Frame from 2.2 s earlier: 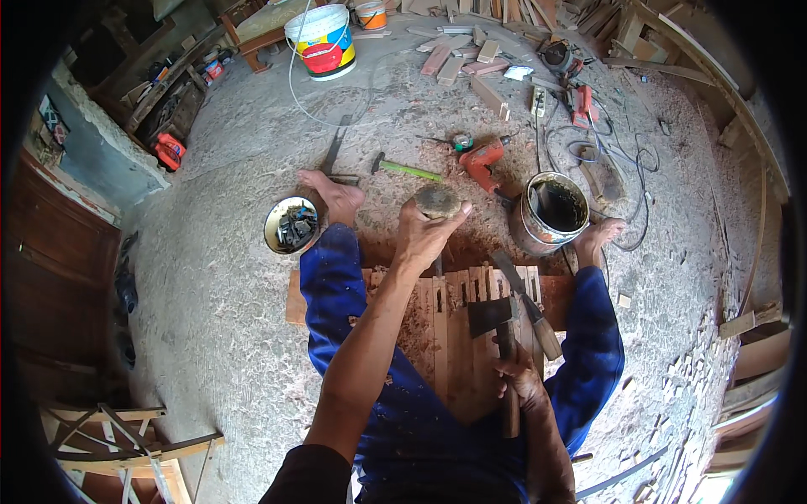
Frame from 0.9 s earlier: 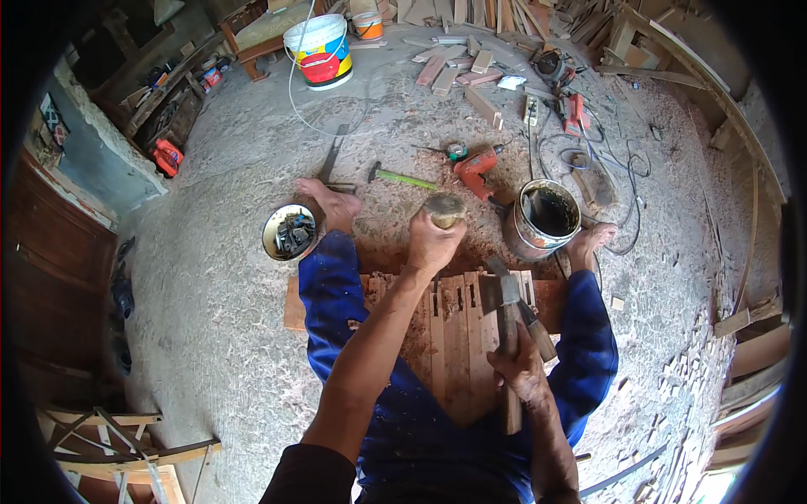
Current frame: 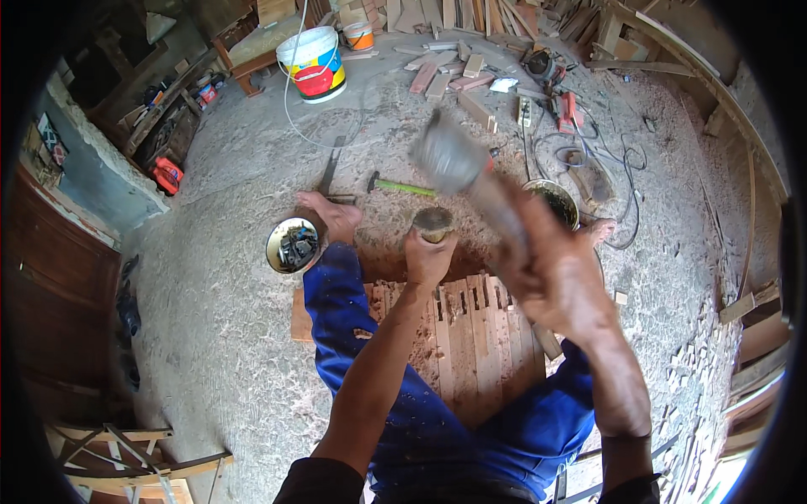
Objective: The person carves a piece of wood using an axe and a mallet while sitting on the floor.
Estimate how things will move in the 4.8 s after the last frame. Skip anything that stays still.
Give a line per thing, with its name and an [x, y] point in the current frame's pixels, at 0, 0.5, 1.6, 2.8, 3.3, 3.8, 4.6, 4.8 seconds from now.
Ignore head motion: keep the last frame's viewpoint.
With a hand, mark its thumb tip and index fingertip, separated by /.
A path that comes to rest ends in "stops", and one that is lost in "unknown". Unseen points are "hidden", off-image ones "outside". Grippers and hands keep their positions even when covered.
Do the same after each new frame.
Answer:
small axe with wooden handle: [485, 195] [454, 259] [487, 231] [508, 341] [502, 346] [517, 338] [503, 280] [489, 281]
narrow chisel with mushroomed wooden handle: [432, 229] hidden [431, 249] [413, 242] [420, 233] [423, 235] [435, 256] [432, 255]
left hand: [453, 231]/[444, 222] [446, 248]/[435, 234] [445, 211]/[442, 215] [438, 224]/[431, 228] [439, 206]/[436, 201] [446, 226]/[442, 224] [466, 260]/[463, 247] [459, 265]/[457, 249]
right hand: [521, 263]/[511, 184] [488, 297]/[481, 233] [500, 275]/[501, 234] [493, 361]/[496, 349] [490, 370]/[494, 358] [500, 368]/[507, 346] [518, 318]/[524, 256] [507, 321]/[503, 257]

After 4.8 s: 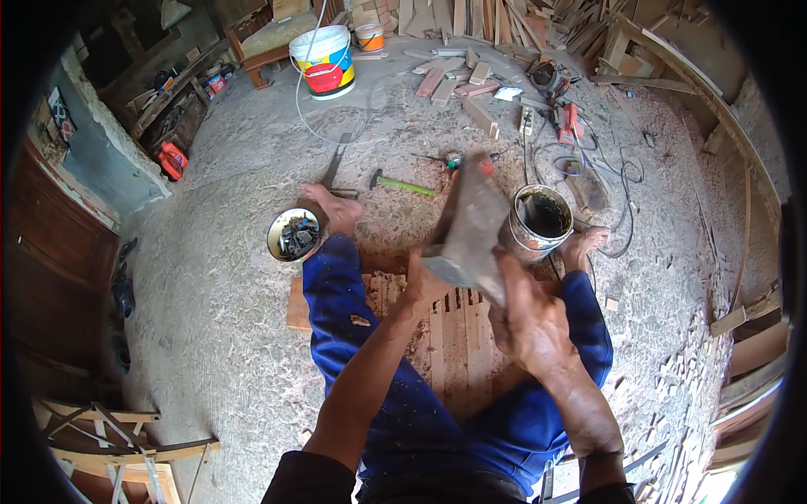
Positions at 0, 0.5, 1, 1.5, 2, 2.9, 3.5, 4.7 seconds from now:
small axe with wooden handle: [485, 271] [535, 184] [493, 220] [463, 276] [471, 288] [475, 230] [439, 213] [476, 311]
narrow chisel with mushroomed wooden handle: [433, 249] [423, 245] [431, 237] hidden hidden hidden [419, 252] [380, 213]
left hand: [458, 260]/[457, 245] [452, 243]/[445, 233] [454, 242]/[447, 229] [457, 248]/[454, 235] [445, 260]/[457, 250] [458, 230]/[455, 224] [436, 217]/[434, 209] [401, 207]/[387, 182]
right hand: [501, 310]/[500, 248] [526, 240]/[553, 162] [514, 290]/[533, 205] [501, 318]/[500, 255] [490, 332]/[489, 274] [499, 287]/[494, 228] [478, 239]/[459, 207] [484, 327]/[473, 309]

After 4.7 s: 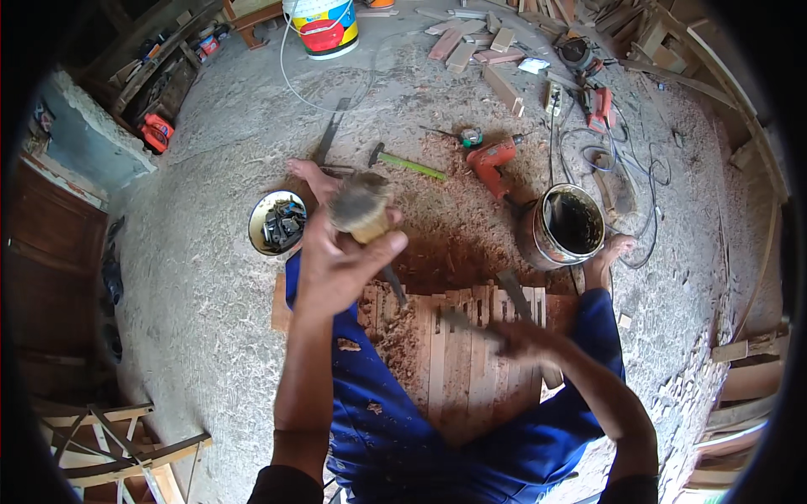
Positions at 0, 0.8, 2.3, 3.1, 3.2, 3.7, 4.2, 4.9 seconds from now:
small axe with wooden handle: [485, 331] [518, 358] [514, 337] [516, 372] [517, 379] [539, 389] [518, 375] [479, 327]
narrow chisel with mushroomed wooden handle: [373, 233] [422, 310] [453, 351] [461, 426] [458, 447] outside [434, 306] [442, 283]
left hand: [404, 227]/[386, 187] [446, 267]/[435, 272] [464, 309]/[460, 293] [471, 378]/[460, 376] [469, 399]/[459, 401] [456, 405]/[435, 397] [455, 270]/[443, 275] [468, 293]/[468, 269]
right hand: [493, 351]/[483, 327] [492, 383]/[504, 362] [522, 391]/[541, 323] [500, 402]/[522, 361] [499, 407]/[519, 367] [511, 417]/[533, 377] [492, 404]/[509, 369] [529, 358]/[513, 301]

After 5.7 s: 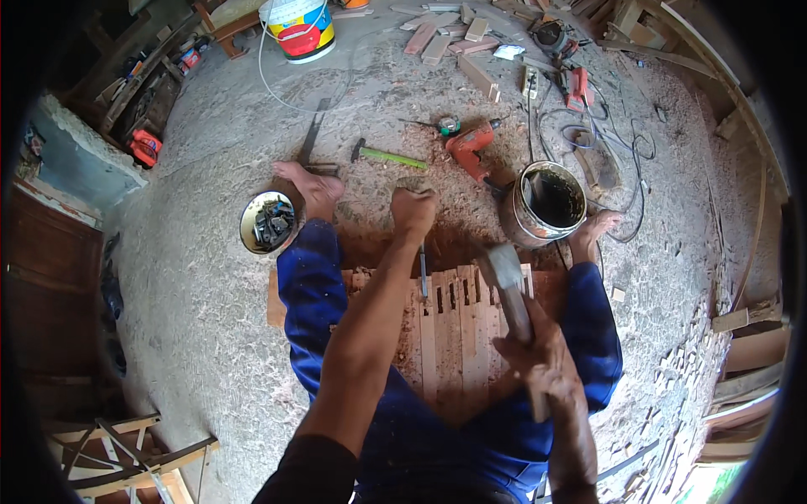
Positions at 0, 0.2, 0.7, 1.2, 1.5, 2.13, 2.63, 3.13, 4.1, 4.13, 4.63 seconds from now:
small axe with wooden handle: [514, 309] [502, 350] [509, 381] [538, 383] [537, 382] [547, 384] [556, 380] [567, 379] [532, 384] [531, 383] [525, 382]
narrow chisel with mushroomed wooden handle: [422, 252] [404, 240] [502, 350] [483, 373] [485, 392] stops
wide chisel with smooth wooden handle: [527, 310] [527, 310] [527, 310] [527, 310] [527, 310] [527, 310] [527, 310] [531, 311] [453, 247] [450, 250] [452, 243]
left hand: [429, 194]/[429, 204] [435, 204]/[430, 212] [501, 328]/[504, 319] [467, 392]/[484, 371] [405, 329]/[394, 299] [443, 354]/[434, 334] [449, 352]/[446, 338] [515, 337]/[532, 321] [481, 238]/[466, 218] [483, 241]/[467, 222] [481, 234]/[463, 232]
right hand: [500, 343]/[513, 292] [493, 385]/[505, 348] [492, 407]/[497, 389] [523, 408]/[527, 386] [521, 407]/[526, 379] [529, 403]/[538, 377] [535, 397]/[547, 373] [546, 397]/[555, 374] [506, 413]/[521, 382] [503, 413]/[518, 382] [497, 415]/[516, 381]

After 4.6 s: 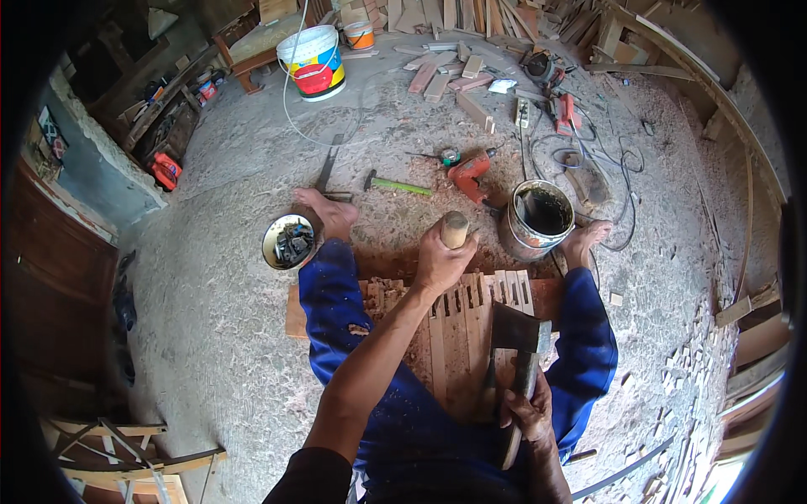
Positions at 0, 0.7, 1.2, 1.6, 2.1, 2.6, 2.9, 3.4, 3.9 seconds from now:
small axe with wooden handle: [527, 365] [522, 364] [521, 364] [534, 320] [481, 249] [489, 303] [511, 275] [490, 296] [523, 329]
wide chisel with smooth wooden handle: [453, 239] [466, 240] [454, 241] [458, 239] [440, 258] [433, 246] [452, 269] [423, 254] [412, 249]
left hand: [478, 236]/[463, 236] [483, 248]/[464, 224] [474, 237]/[461, 233] [474, 240]/[465, 234] [457, 257]/[451, 246] [455, 248]/[447, 243] [471, 269]/[463, 262] [446, 257]/[434, 238] [440, 240]/[424, 232]
right hand: [504, 398]/[519, 366] [496, 390]/[512, 360] [496, 390]/[511, 358] [517, 346]/[528, 302] [500, 307]/[496, 233] [488, 329]/[492, 289] [504, 306]/[505, 255] [497, 322]/[497, 292] [501, 351]/[511, 322]

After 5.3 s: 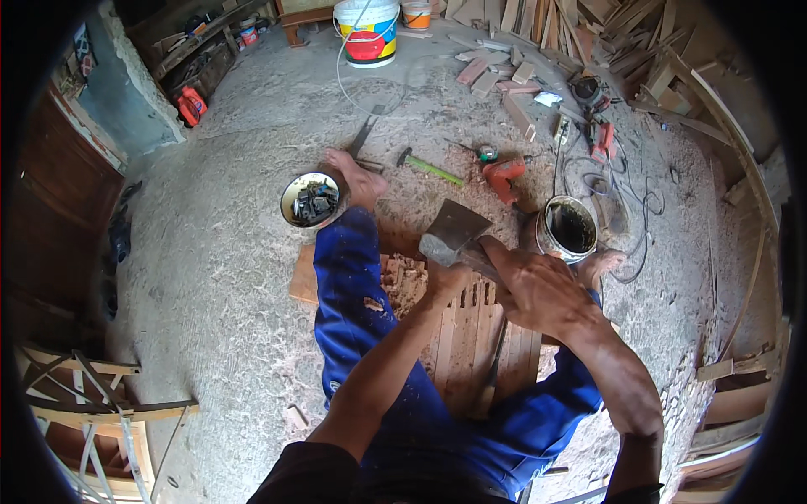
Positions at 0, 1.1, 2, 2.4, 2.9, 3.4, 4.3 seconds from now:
small axe with wooden handle: [473, 258] [522, 300] [497, 274] [486, 259] [489, 294] [504, 289] [514, 300]
wide chisel with smooth wooden handle: hidden [439, 252] [437, 265] [442, 285] [448, 310] [437, 257] [427, 277]
left hand: [475, 249]/[470, 238] [465, 249]/[455, 249] [464, 258]/[454, 254] [464, 264]/[454, 249] [473, 296]/[470, 278] [465, 261]/[456, 251] [459, 278]/[449, 277]
right hand: [517, 287]/[495, 238] [516, 326]/[521, 291] [523, 311]/[512, 255] [520, 312]/[498, 234] [513, 326]/[504, 275] [514, 317]/[513, 273] [511, 331]/[518, 289]

